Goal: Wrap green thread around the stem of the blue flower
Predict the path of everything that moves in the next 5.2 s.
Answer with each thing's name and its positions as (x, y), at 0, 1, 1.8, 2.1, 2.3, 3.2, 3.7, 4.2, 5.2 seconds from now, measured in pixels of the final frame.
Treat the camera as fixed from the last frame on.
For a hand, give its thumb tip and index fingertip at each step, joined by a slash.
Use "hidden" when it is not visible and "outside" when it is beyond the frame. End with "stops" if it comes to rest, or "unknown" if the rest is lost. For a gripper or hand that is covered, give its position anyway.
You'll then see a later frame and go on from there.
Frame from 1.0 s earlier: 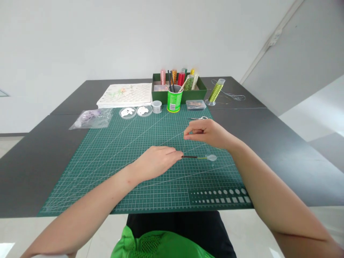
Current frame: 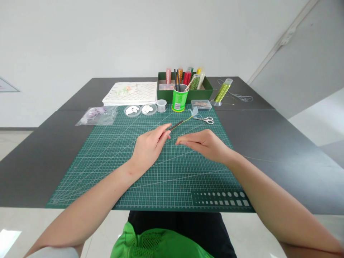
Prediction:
blue flower on a dark stick stem: (174, 127) (193, 159) (176, 130) (174, 132) (173, 132) (189, 164) (181, 144) (176, 131) (202, 172)
thin green thread: (174, 140) (188, 150) (177, 145) (178, 144) (179, 143) (187, 148) (187, 155) (181, 143) (187, 150)
left hand: (169, 132)/(172, 127) (188, 161)/(186, 159) (173, 136)/(176, 137) (178, 135)/(175, 138) (177, 136)/(175, 138) (184, 163)/(186, 173) (178, 146)/(177, 156) (174, 134)/(174, 141) (201, 175)/(197, 185)
right hand: (181, 143)/(173, 146) (189, 143)/(187, 146) (181, 149)/(178, 153) (182, 147)/(179, 151) (183, 145)/(180, 149) (188, 139)/(187, 142) (193, 161)/(191, 164) (190, 146)/(195, 154) (183, 137)/(178, 139)

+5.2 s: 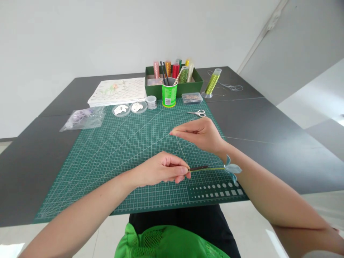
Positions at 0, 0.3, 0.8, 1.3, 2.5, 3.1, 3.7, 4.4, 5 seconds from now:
blue flower on a dark stick stem: (195, 168) (193, 166) (155, 118) (156, 118) (167, 128) (167, 132) (166, 129) (168, 127) (183, 149)
thin green thread: (178, 147) (178, 146) (168, 131) (168, 140) (166, 133) (168, 132) (168, 135) (171, 132) (172, 142)
left hand: (193, 172)/(191, 182) (192, 168)/(188, 178) (151, 126)/(155, 130) (153, 126)/(159, 125) (166, 135)/(171, 133) (169, 137)/(169, 135) (163, 135)/(168, 133) (165, 132)/(166, 131) (175, 153)/(174, 133)
right hand: (173, 134)/(169, 136) (172, 131)/(169, 134) (176, 135)/(178, 142) (176, 148)/(178, 153) (166, 131)/(166, 132) (169, 132)/(166, 135) (176, 137)/(176, 143) (174, 132)/(173, 137) (169, 136)/(167, 138)

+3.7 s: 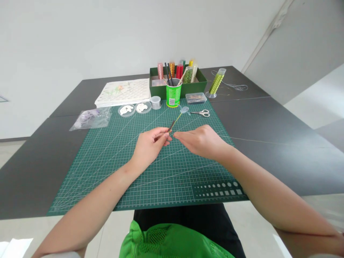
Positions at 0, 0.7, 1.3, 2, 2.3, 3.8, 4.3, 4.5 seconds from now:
blue flower on a dark stick stem: (171, 128) (173, 126) (188, 147) (169, 126) (172, 131) (191, 153) (193, 155) (188, 148)
thin green thread: (173, 134) (176, 131) (177, 141) (171, 135) (173, 139) (182, 139) stops
left hand: (168, 134)/(173, 132) (171, 131)/(172, 130) (180, 151)/(179, 132) (162, 132)/(164, 119) (166, 137)/(168, 130) (181, 156)/(176, 149) (186, 157)/(171, 155) (181, 151)/(166, 153)
right hand: (181, 136)/(180, 142) (179, 131)/(178, 136) (174, 135)/(172, 137) (178, 138)/(175, 142) (181, 142)/(179, 147) (180, 132)/(180, 134) (178, 135)/(177, 138) (178, 134)/(177, 137)

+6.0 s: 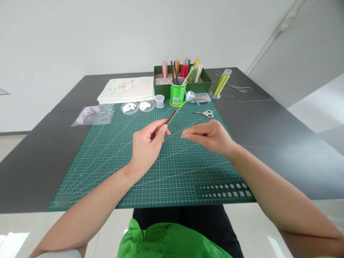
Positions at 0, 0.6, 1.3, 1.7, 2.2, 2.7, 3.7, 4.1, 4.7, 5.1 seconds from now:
blue flower on a dark stick stem: (170, 119) (168, 124) (170, 129) (170, 128) (171, 129) (173, 129) (172, 130) (171, 127) (178, 135) (185, 150)
thin green thread: (176, 133) (178, 132) (173, 133) (172, 134) (173, 134) (174, 134) (176, 135) (175, 133) (178, 139) (183, 144)
left hand: (167, 125)/(171, 122) (173, 125)/(171, 128) (174, 130)/(174, 132) (175, 129)/(175, 131) (175, 130)/(176, 131) (172, 132)/(176, 134) (172, 132)/(177, 134) (170, 130)/(173, 132) (173, 139)/(175, 141) (182, 151)/(179, 153)
right hand: (183, 137)/(179, 139) (184, 134)/(182, 138) (175, 134)/(174, 136) (173, 135)/(178, 129) (173, 136)/(173, 138) (175, 137)/(176, 139) (178, 136)/(180, 134) (181, 137)/(177, 137) (191, 141)/(185, 146) (190, 137)/(191, 145)

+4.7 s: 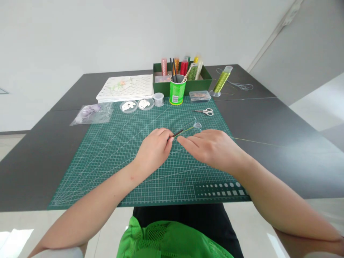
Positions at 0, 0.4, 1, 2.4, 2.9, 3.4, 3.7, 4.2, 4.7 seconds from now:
blue flower on a dark stick stem: (176, 134) (184, 149) (193, 155) (179, 134) (189, 150) (185, 136) (175, 125) (175, 124) (176, 127)
thin green thread: (177, 138) (181, 143) (185, 143) (181, 141) (184, 135) (180, 132) (176, 137) (179, 138) (178, 141)
left hand: (172, 138)/(173, 140) (180, 150)/(178, 152) (189, 156)/(187, 159) (174, 136)/(177, 138) (183, 150)/(184, 153) (177, 139)/(178, 141) (169, 130)/(171, 132) (171, 130)/(174, 131) (171, 131)/(174, 132)
right hand: (190, 140)/(184, 144) (189, 136)/(190, 144) (185, 135)/(182, 138) (186, 141)/(181, 147) (187, 125)/(181, 127) (184, 131)/(178, 132) (181, 140)/(175, 142) (184, 141)/(179, 144) (184, 143)/(180, 147)

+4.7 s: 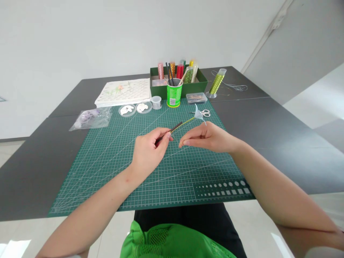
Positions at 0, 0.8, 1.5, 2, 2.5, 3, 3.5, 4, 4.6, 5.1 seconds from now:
blue flower on a dark stick stem: (174, 129) (182, 141) (189, 149) (182, 136) (175, 126) (175, 128) (175, 131) (173, 132) (178, 137) (161, 116)
thin green thread: (177, 143) (179, 136) (181, 141) (179, 140) (188, 126) (184, 130) (188, 125) (187, 132) (205, 115) (226, 108)
left hand: (169, 133)/(173, 134) (174, 143)/(174, 143) (182, 151)/(182, 148) (176, 140)/(179, 139) (173, 132)/(173, 134) (174, 132)/(173, 134) (174, 135)/(174, 136) (170, 134)/(171, 137) (173, 139)/(174, 142) (159, 122)/(160, 122)
right hand: (182, 145)/(179, 149) (189, 126)/(181, 133) (188, 135)/(180, 140) (186, 139)/(180, 144) (194, 111)/(195, 120) (184, 129)/(174, 124) (216, 98)/(191, 96) (203, 106)/(187, 138) (219, 96)/(225, 107) (250, 104)/(249, 107)

